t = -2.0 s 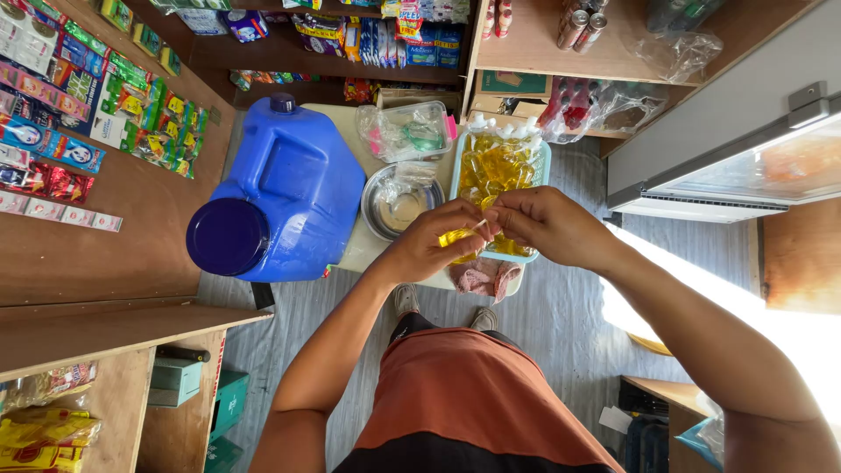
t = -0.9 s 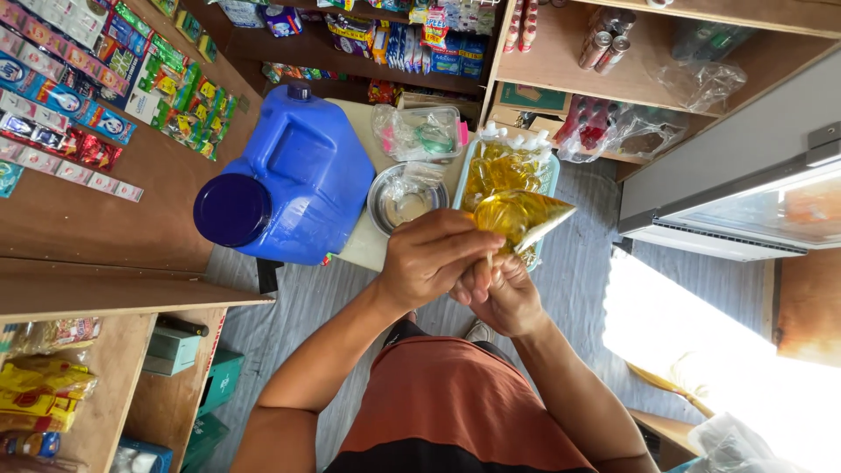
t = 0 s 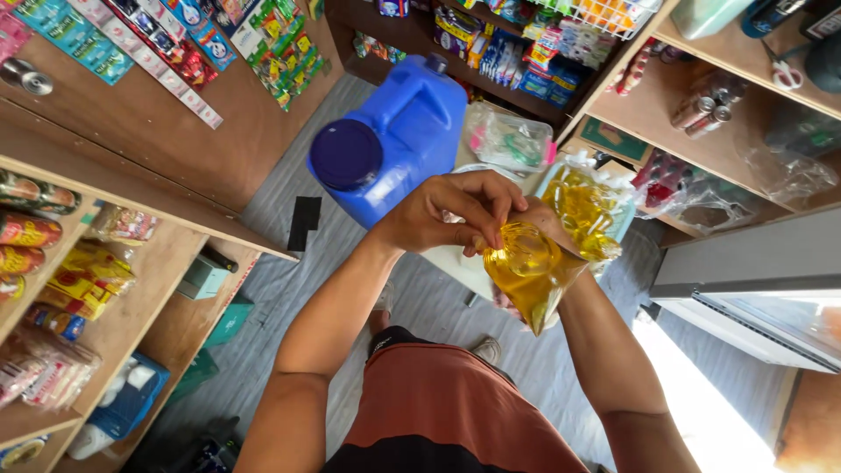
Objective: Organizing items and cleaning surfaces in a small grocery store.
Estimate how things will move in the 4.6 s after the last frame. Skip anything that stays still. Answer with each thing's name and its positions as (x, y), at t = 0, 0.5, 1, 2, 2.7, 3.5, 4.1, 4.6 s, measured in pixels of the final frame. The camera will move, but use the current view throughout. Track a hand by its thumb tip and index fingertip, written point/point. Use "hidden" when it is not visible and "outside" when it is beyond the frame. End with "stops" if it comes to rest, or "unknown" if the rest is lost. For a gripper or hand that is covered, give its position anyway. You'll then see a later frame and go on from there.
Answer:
small plastic bag of yellow oil: (528, 268) (383, 197) (371, 172) (367, 166) (375, 170) (368, 165) stops
left hand: (484, 245)/(495, 244) (372, 157)/(382, 154) (373, 145)/(379, 140) (369, 141)/(370, 134) (373, 151)/(374, 143) (374, 148)/(374, 138) (379, 154)/(377, 142) (380, 153)/(377, 140)
right hand: (497, 227)/(486, 235) (401, 170)/(398, 164) (395, 155)/(386, 144) (383, 143)/(385, 142) (394, 156)/(397, 158) (381, 158)/(383, 143) (384, 154)/(389, 146) (385, 154)/(391, 145)

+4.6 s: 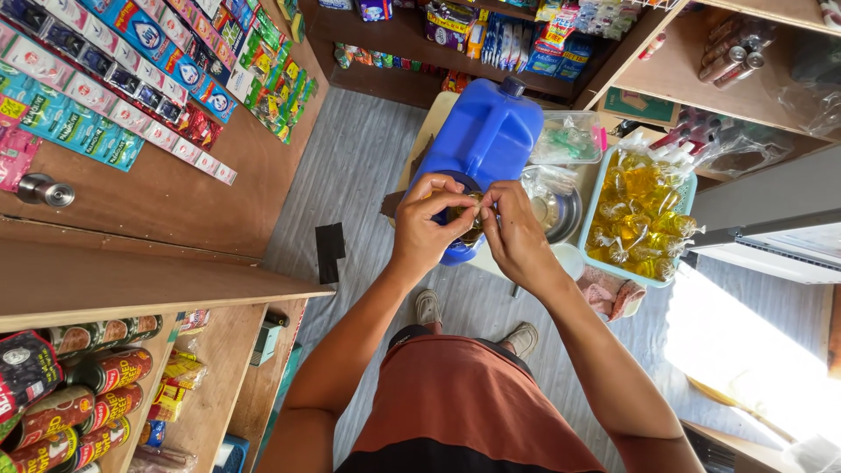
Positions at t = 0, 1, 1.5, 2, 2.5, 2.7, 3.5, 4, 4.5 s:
left hand: (474, 210)/(471, 198) (487, 217)/(476, 215) (467, 195)/(473, 213) (465, 195)/(474, 207) (470, 196)/(475, 201) (474, 196)/(474, 200) (472, 191)/(473, 198) (482, 202)/(476, 207) (476, 198)/(474, 202)

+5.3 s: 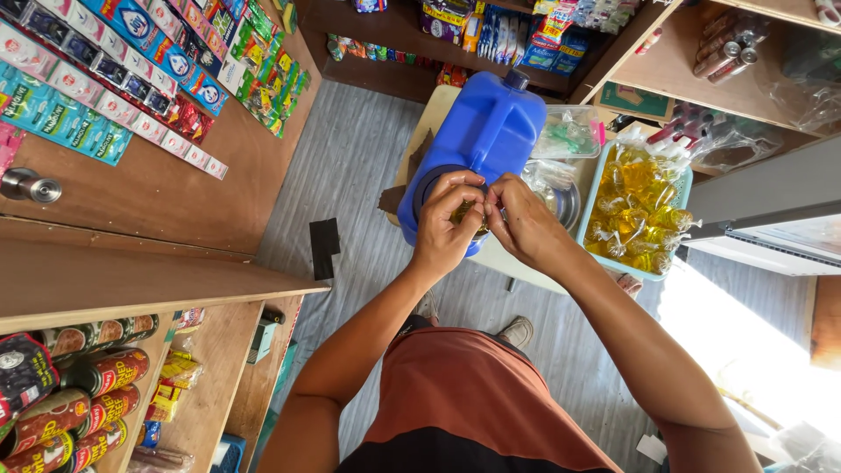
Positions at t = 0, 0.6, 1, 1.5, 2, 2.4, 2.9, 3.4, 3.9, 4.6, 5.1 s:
small plastic bag of yellow oil: (469, 218) (472, 226) (473, 228) (470, 227) (469, 227) (471, 225) (474, 227) (479, 229) (479, 226) (481, 228) (486, 229)
left hand: (481, 207)/(481, 205) (471, 217)/(478, 220) (473, 220)/(476, 218) (477, 225)/(477, 225) (477, 227)/(477, 227) (477, 225)/(481, 218) (499, 221)/(500, 208) (501, 219)/(502, 208) (499, 220)/(498, 209) (498, 216)/(498, 209) (507, 228)/(497, 212)
right hand: (486, 210)/(494, 200) (489, 225)/(491, 210) (491, 224)/(494, 210) (489, 230)/(492, 214) (485, 229)/(487, 212) (487, 227)/(491, 213) (490, 218)/(508, 205) (498, 220)/(511, 217) (498, 221)/(510, 216) (504, 217)/(511, 209) (499, 227)/(510, 216)

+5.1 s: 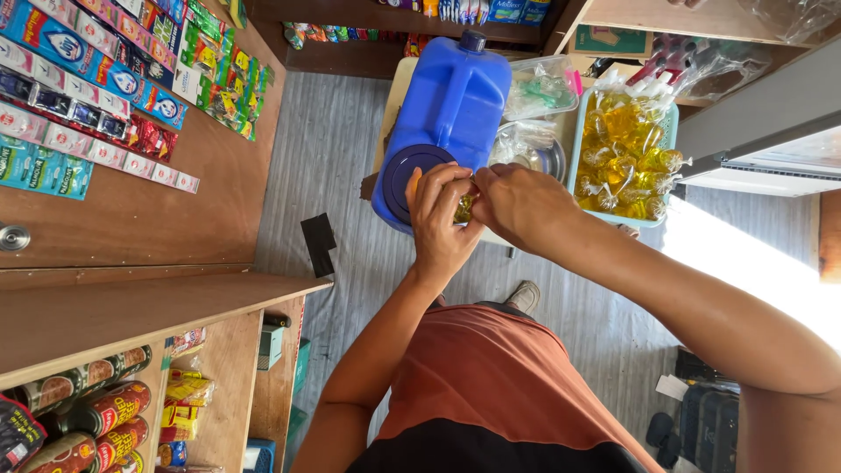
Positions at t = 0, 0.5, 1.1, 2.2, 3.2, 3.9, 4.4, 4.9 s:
small plastic bag of yellow oil: (464, 208) (456, 209) (453, 205) (449, 208) (455, 209) (501, 224) (598, 232) (676, 199)
left hand: (486, 203)/(472, 188) (474, 199)/(467, 190) (468, 199)/(466, 191) (466, 195)/(461, 194) (482, 222)/(460, 180) (519, 239)/(501, 192) (602, 253)/(603, 199) (621, 217)/(607, 178)
right hand: (477, 203)/(487, 190) (471, 202)/(480, 201) (478, 193)/(490, 201) (464, 188)/(472, 198) (461, 194)/(473, 198) (496, 243)/(527, 212) (579, 251)/(599, 215) (668, 211)/(683, 185)

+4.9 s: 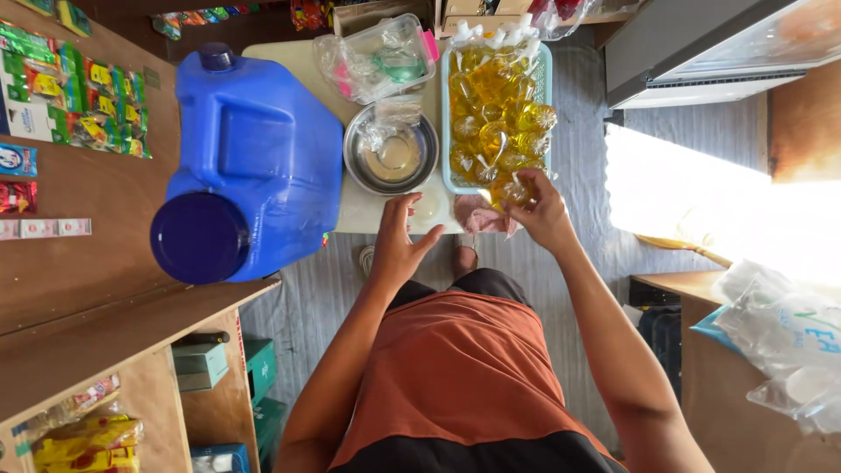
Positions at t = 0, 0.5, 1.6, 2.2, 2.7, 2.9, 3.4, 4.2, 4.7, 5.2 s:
small plastic bag of yellow oil: (514, 192) (506, 162) (468, 165) stops
pink cleaning cloth: (484, 215) (484, 215) (484, 215) (481, 207) (483, 205) (483, 204) (439, 235) (473, 275) (414, 262) (364, 250)
clear plastic measuring cup: (423, 206) (423, 206) (423, 206) (432, 200) (404, 219) (363, 227) (242, 224) (420, 191) (212, 216) (185, 207)
left hand: (442, 231)/(420, 194) (458, 204)/(435, 179) (459, 212)/(427, 176) (452, 220)/(419, 175) (429, 243)/(386, 201) (389, 261)/(324, 219) (267, 275)/(151, 234) (436, 234)/(404, 173) (251, 264)/(123, 230) (241, 260)/(91, 198)
right hand: (507, 205)/(519, 176) (514, 182)/(507, 150) (464, 187)/(459, 151) (482, 201)/(476, 188) (492, 224)/(476, 207) (489, 219)/(474, 209) (435, 233)/(431, 220) (474, 272)/(475, 265) (398, 269)/(395, 248) (334, 277)/(340, 210)

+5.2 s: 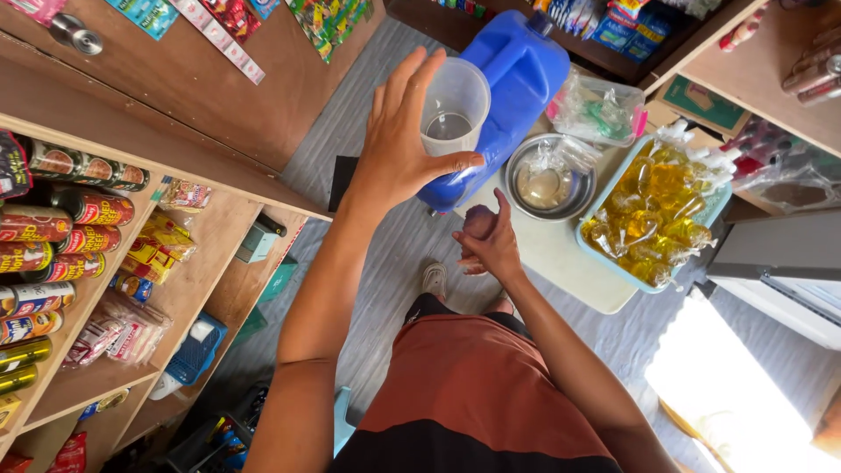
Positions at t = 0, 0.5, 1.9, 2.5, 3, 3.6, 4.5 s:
pink cleaning cloth: (477, 234) (450, 208) (481, 295) (479, 295) (477, 290) (482, 298) (559, 311)
clear plastic measuring cup: (452, 105) (433, 125) stops
left hand: (484, 167)/(437, 55) (400, 192)/(383, 177) (427, 189)/(436, 195) (429, 188)/(437, 196) (432, 208)/(441, 219) (473, 262)/(479, 279) (542, 310)/(544, 297)
right hand: (457, 236)/(499, 190) (434, 203)/(490, 160) (478, 273)/(477, 268) (475, 277)/(472, 272) (475, 285)/(477, 266) (477, 306)/(493, 286) (571, 309)/(555, 299)

